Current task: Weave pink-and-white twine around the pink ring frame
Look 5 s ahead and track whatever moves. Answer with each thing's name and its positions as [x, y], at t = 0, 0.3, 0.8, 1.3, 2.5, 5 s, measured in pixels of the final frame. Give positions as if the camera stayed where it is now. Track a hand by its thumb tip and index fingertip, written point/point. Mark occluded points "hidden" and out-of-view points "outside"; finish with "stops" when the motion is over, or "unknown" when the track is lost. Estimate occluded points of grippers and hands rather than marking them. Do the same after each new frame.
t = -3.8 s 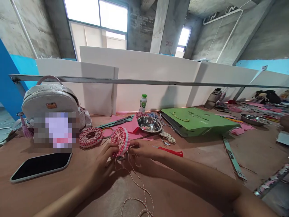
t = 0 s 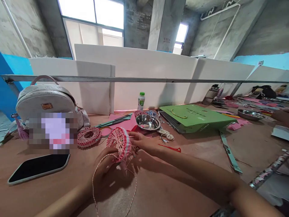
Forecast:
pink woven ring frame: [119, 144] [115, 141] [113, 139] [115, 140] [115, 141] hidden
pink-and-white twine: [129, 172] [126, 169] [125, 168] [128, 170] [128, 169] [138, 153]
left hand: [121, 170]/[123, 159] [117, 161]/[120, 156] [114, 158]/[117, 153] [113, 156]/[117, 150] [113, 156]/[117, 150] unknown
right hand: [127, 141]/[125, 139] [126, 156]/[119, 153] [136, 155]/[131, 157] [138, 145]/[131, 134] [127, 155]/[120, 156] [147, 193]/[144, 194]

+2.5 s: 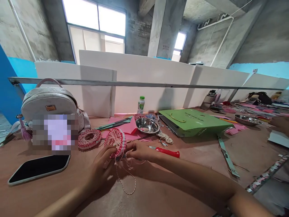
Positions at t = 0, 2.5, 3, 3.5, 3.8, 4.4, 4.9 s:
pink woven ring frame: [115, 143] hidden [110, 140] [112, 142] [113, 142] [118, 148] [120, 150]
pink-and-white twine: [127, 171] [137, 155] [149, 155] [147, 155] stops
right hand: [126, 157]/[120, 158] [146, 194]/[143, 196] [151, 140]/[142, 143] unknown

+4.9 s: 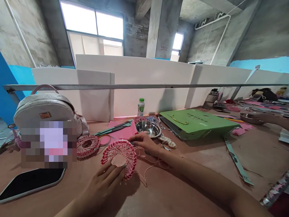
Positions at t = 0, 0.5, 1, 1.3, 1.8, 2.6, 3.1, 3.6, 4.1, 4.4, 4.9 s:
pink-and-white twine: [148, 165] [150, 165] [151, 165] [151, 166] [150, 166] [149, 174] [150, 173] [149, 169] [137, 180] [135, 179] [140, 184]
left hand: [117, 180]/[125, 174] [120, 185]/[131, 176] [120, 184]/[130, 175] [124, 184]/[134, 178] [123, 181]/[131, 177] [122, 181]/[127, 172] [123, 181]/[129, 176] [121, 176]/[125, 174] [120, 181]/[128, 172] [118, 177]/[124, 172] [118, 178]/[124, 173]
right hand: [131, 143]/[128, 141] [131, 142]/[127, 143] [129, 146]/[125, 146] [129, 145]/[128, 142] [129, 143]/[127, 142] [126, 149]/[121, 139] [132, 144]/[125, 146] [123, 207]/[120, 204] [124, 158]/[127, 157] [124, 164]/[126, 167] [124, 155]/[125, 154]

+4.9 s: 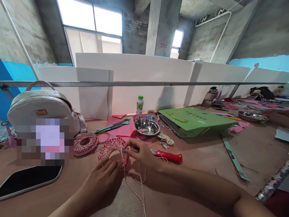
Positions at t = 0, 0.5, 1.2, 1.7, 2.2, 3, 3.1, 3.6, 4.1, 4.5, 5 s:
pink-and-white twine: [138, 181] [139, 189] outside [137, 214] [130, 200] [135, 204] [135, 203] [134, 202] [136, 205] stops
left hand: [117, 176]/[123, 171] [116, 178]/[124, 170] [114, 171]/[120, 167] [114, 172]/[121, 167] [116, 172]/[121, 167] [113, 172]/[121, 167] [114, 173]/[122, 167] [114, 170]/[121, 167] [118, 169]/[117, 168] [120, 170]/[118, 166] [119, 170]/[120, 170]
right hand: [123, 152]/[123, 152] [124, 149]/[127, 151] [122, 154]/[121, 155] [122, 162]/[123, 163] [122, 216]/[111, 216] [124, 153]/[124, 152] [124, 156]/[124, 156] [127, 148]/[126, 148] [123, 164]/[114, 160] [123, 160]/[115, 159] [122, 164]/[116, 161]

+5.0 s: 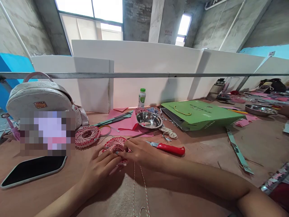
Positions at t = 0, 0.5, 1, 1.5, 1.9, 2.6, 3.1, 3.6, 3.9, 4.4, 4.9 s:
pink woven ring frame: [116, 150] [116, 150] [117, 150] [119, 149] [115, 147] [115, 150] [112, 146] stops
pink-and-white twine: [140, 193] [138, 195] [139, 195] [140, 199] [142, 194] [142, 188] [139, 189] [136, 188] [135, 188] [133, 183] [127, 181]
right hand: [125, 156]/[119, 154] [122, 165]/[112, 155] [132, 165]/[111, 145] [131, 177]/[105, 157] [123, 159]/[119, 157] [124, 160]/[123, 162] [130, 146]/[125, 147] unknown

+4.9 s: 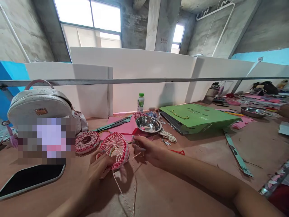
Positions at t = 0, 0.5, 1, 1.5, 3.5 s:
left hand: [113, 166]/[114, 168] [115, 164]/[116, 166] [112, 164]/[116, 166] [115, 165]/[116, 167] [112, 160]/[113, 162]
right hand: [133, 139]/[136, 142] [124, 174]/[124, 171] [134, 133]/[137, 138] unknown

